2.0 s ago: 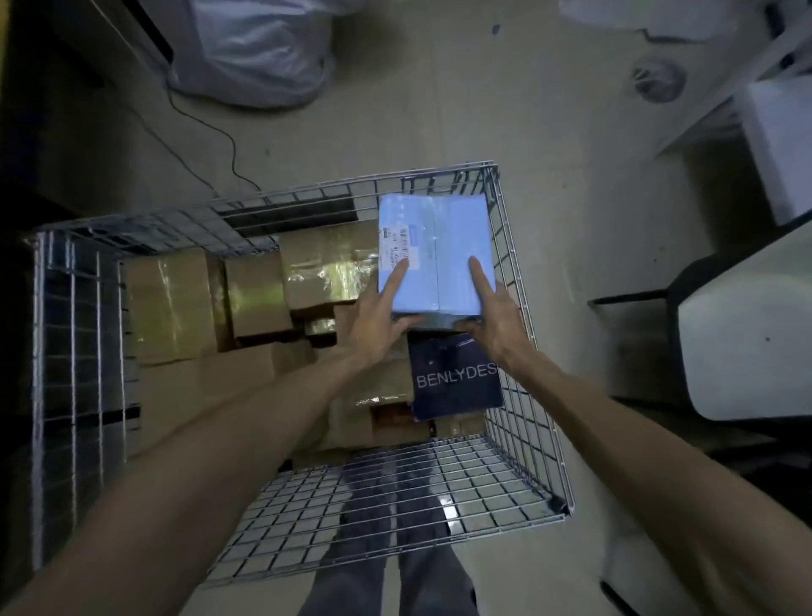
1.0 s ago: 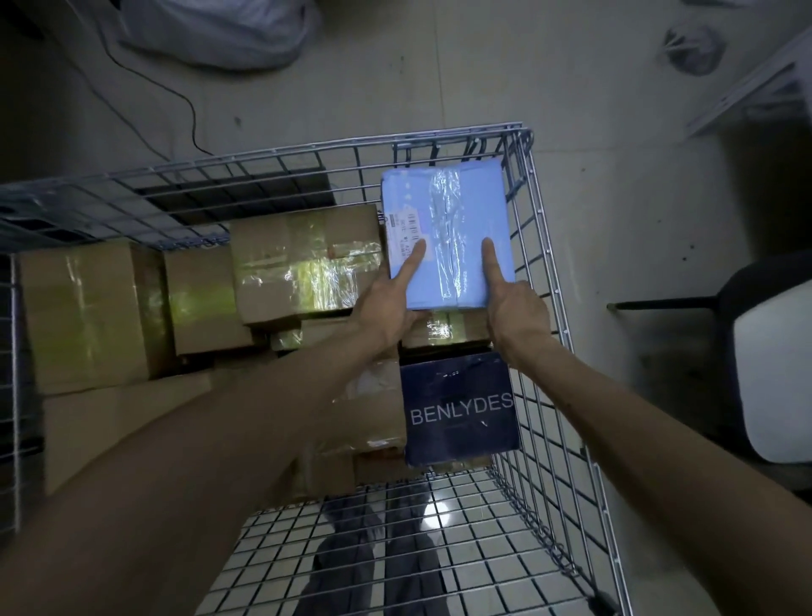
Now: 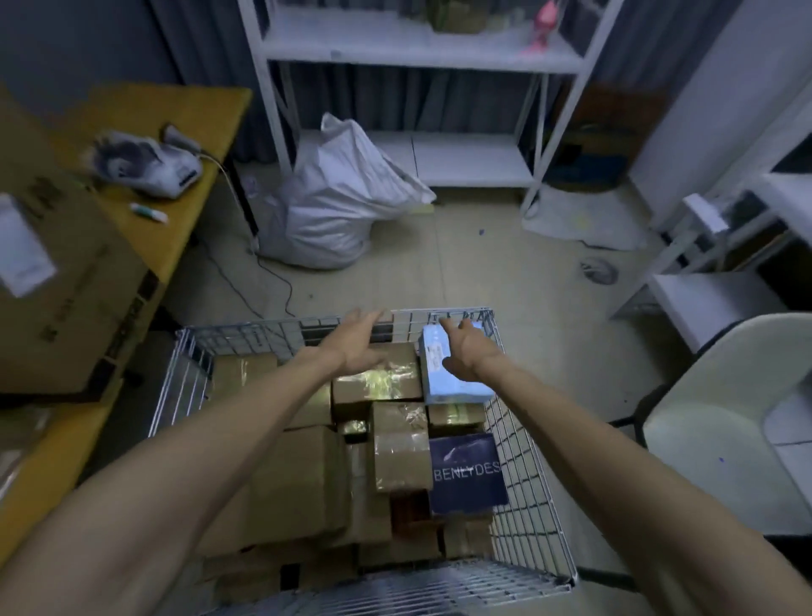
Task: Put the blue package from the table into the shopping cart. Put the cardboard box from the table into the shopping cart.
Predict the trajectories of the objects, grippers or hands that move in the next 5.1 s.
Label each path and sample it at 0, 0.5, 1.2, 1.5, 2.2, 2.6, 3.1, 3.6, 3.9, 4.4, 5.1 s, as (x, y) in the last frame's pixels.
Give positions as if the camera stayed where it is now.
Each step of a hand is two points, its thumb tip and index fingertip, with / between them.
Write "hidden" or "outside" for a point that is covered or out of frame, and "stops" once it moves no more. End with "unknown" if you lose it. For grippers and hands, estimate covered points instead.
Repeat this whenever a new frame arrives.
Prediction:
left hand: (389, 356)/(383, 304) (272, 339)/(236, 272) unknown
right hand: (451, 355)/(444, 315) (365, 310)/(339, 255) outside unknown

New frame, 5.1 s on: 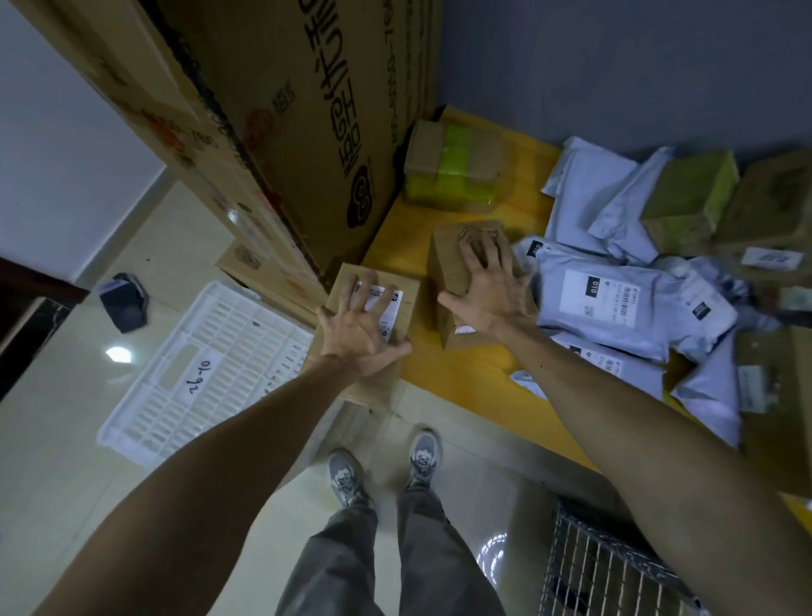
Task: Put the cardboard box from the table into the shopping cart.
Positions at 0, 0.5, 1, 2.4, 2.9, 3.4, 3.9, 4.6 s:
cardboard box with white shipping label: (363, 333) (393, 289) (542, 232) hidden outside outside outside outside
cardboard box with printed emblem: (477, 282) (566, 262) (796, 351) hidden hidden hidden outside outside
left hand: (411, 342)/(392, 282) (454, 292)/(438, 217) (640, 262)/(648, 148) unknown
right hand: (439, 293)/(465, 239) (519, 277)/(566, 196) (728, 345)/outside unknown

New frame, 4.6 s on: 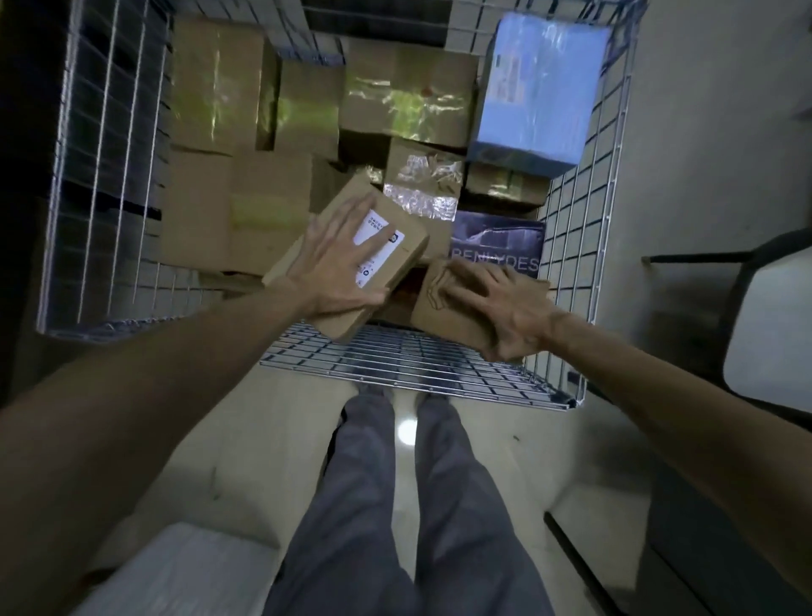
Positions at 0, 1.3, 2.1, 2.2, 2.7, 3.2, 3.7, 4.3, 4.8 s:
cardboard box with white shipping label: (348, 258) (362, 309) (361, 309) (362, 309) (379, 313) (390, 313) (375, 317) (399, 309) (361, 162)
cardboard box with printed emblem: (475, 307) (476, 331) (470, 331) (476, 332) stops
left hand: (390, 294)/(394, 220) (367, 358)/(415, 303) (364, 359)/(415, 303) (365, 358)/(416, 303) (380, 361)/(428, 308) (378, 355)/(434, 311) (374, 326)/(386, 275) (384, 304)/(389, 259) (348, 187)/(333, 176)
right hand: (478, 357)/(444, 281) (480, 365)/(445, 304) (475, 371)/(454, 301) (485, 370)/(463, 301) (489, 327)/(480, 306) (427, 330)/(436, 305) (407, 334)/(425, 305) (449, 310)/(437, 280) (374, 208)/(430, 153)

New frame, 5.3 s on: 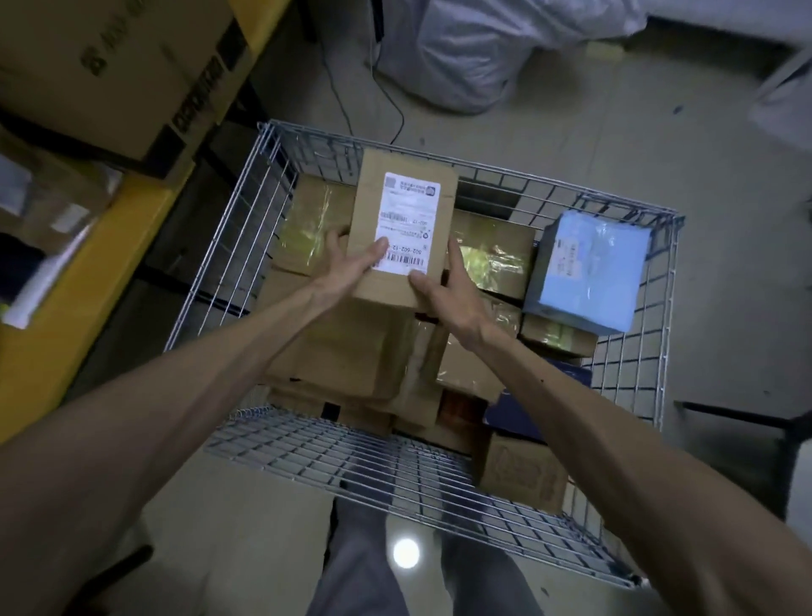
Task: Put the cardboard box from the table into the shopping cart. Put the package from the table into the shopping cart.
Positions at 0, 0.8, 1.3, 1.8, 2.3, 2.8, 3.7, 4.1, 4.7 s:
cardboard box with white shipping label: (401, 230) (386, 224) (388, 240) (384, 241) (384, 241) (384, 241) hidden hidden hidden
left hand: (396, 243)/(351, 228) (376, 237)/(368, 229) (376, 253)/(360, 246) (336, 247)/(334, 232) (259, 251)/(243, 221) unknown
right hand: (406, 271)/(437, 228) (383, 250)/(406, 227) (394, 265)/(413, 255) (396, 279)/(404, 257) (385, 280)/(391, 227) unknown

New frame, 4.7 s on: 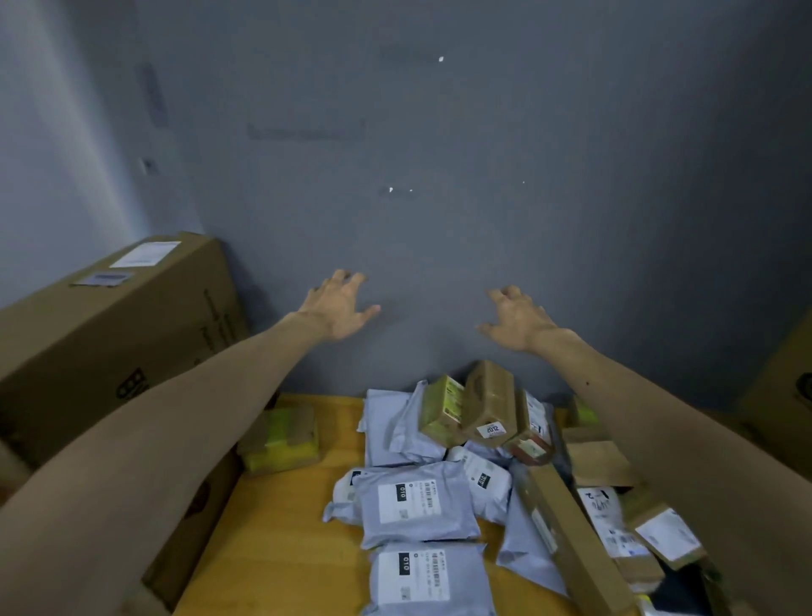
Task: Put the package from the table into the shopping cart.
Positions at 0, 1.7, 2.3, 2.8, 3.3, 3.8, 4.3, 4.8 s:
small box with yellow tape stripe: (280, 438) hidden (304, 451) (305, 454) (314, 437) (329, 432) (329, 382) (377, 379)
small yellow-wrapped box with barcode label: (443, 409) (423, 395) (414, 400) (412, 401) (385, 402) (386, 400) (404, 364) (466, 388)
right hand: (477, 323)/(490, 290) (411, 402)/(423, 381) (399, 409)/(420, 382) (400, 411)/(420, 386) (373, 426)/(385, 392) (371, 421)/(382, 386) (389, 384)/(404, 351) (439, 407)/(469, 366)

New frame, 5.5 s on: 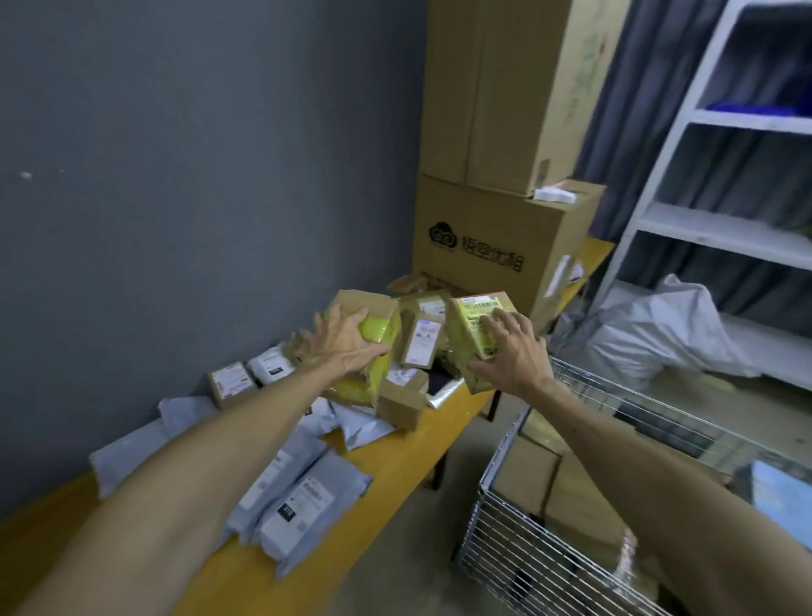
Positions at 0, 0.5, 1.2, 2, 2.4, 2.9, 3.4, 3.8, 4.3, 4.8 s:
small box with yellow tape stripe: (363, 345) (562, 378) (701, 401) (691, 477) (703, 537) (705, 596) outside stops
small yellow-wrapped box with barcode label: (481, 335) (731, 415) outside outside outside outside outside outside outside outside
left hand: (387, 346)/(366, 306) (603, 390)/(572, 343) (747, 416)/(716, 375) (726, 495)/(698, 457) (722, 564)/(706, 524) (689, 614)/(731, 603) outside outside/(704, 603) (717, 571)/(729, 552) (703, 578)/(706, 561)
right hand: (469, 359)/(484, 315) (709, 435)/(731, 395) outside outside (796, 585)/(809, 576) (795, 607)/outside outside outside (793, 600)/outside outside

